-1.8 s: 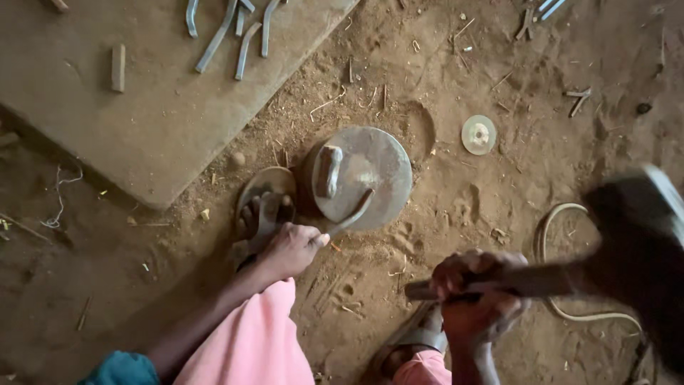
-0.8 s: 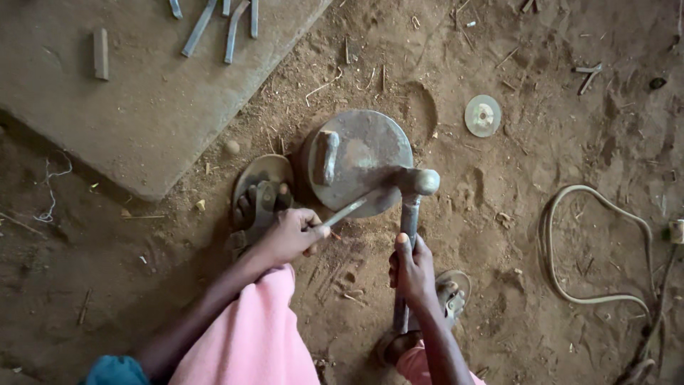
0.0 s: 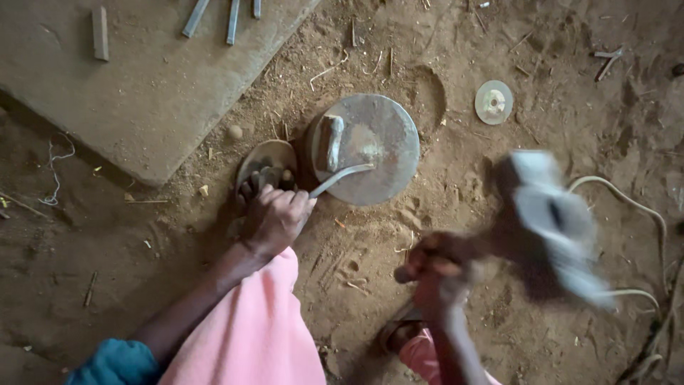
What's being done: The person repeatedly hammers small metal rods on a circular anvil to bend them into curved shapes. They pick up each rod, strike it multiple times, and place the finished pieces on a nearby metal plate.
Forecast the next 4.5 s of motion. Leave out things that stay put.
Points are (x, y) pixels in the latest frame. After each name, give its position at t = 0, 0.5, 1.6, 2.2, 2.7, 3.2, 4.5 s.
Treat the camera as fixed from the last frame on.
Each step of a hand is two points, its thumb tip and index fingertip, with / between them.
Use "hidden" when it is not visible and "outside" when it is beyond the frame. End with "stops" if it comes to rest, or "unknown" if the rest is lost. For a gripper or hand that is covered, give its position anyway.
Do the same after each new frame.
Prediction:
metal hammer: (502, 240) (545, 234) (408, 215) (408, 214) (406, 211) (368, 189) (360, 190)
small bent metal rod: (338, 176) (339, 178) (342, 145) (336, 146) (337, 146) (340, 151) (340, 151)
left hand: (312, 202)/(301, 209) (314, 204)/(302, 211) (314, 125)/(305, 148) (312, 151)/(317, 141) (304, 163)/(295, 148) (106, 213)/(92, 189) (269, 268)/(258, 164)
right hand: (432, 240)/(421, 243) (471, 246)/(453, 242) (401, 229)/(399, 243) (401, 228)/(397, 242) (398, 224)/(396, 239) (362, 191)/(356, 201) (350, 193)/(349, 191)

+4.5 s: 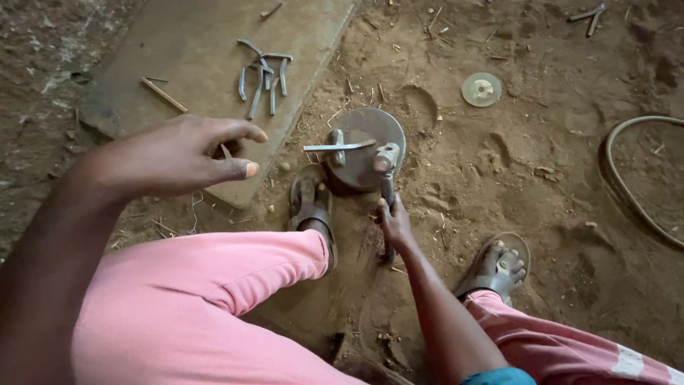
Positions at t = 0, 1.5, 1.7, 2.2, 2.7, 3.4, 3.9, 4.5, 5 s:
left hand: (260, 171)/(258, 135) (253, 170)/(250, 137) (254, 172)/(247, 138) (251, 169)/(246, 137) (246, 170)/(242, 138) stops

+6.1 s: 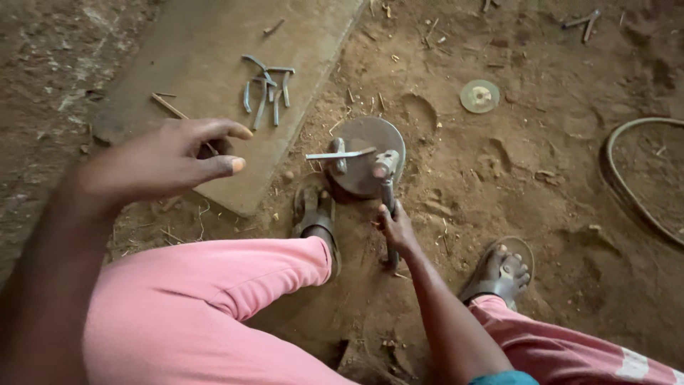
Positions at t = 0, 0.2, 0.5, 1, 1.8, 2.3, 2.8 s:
left hand: (246, 166)/(244, 135) (247, 167)/(247, 135) (247, 167)/(248, 135) (244, 167)/(249, 132) (244, 170)/(244, 136) (245, 169)/(250, 128) (254, 168)/(259, 127)
right hand: (377, 198)/(379, 202) (377, 198)/(380, 201) (377, 197)/(380, 201) (373, 201)/(379, 203) (412, 178)/(405, 184) (413, 174)/(407, 181) (373, 214)/(380, 217)

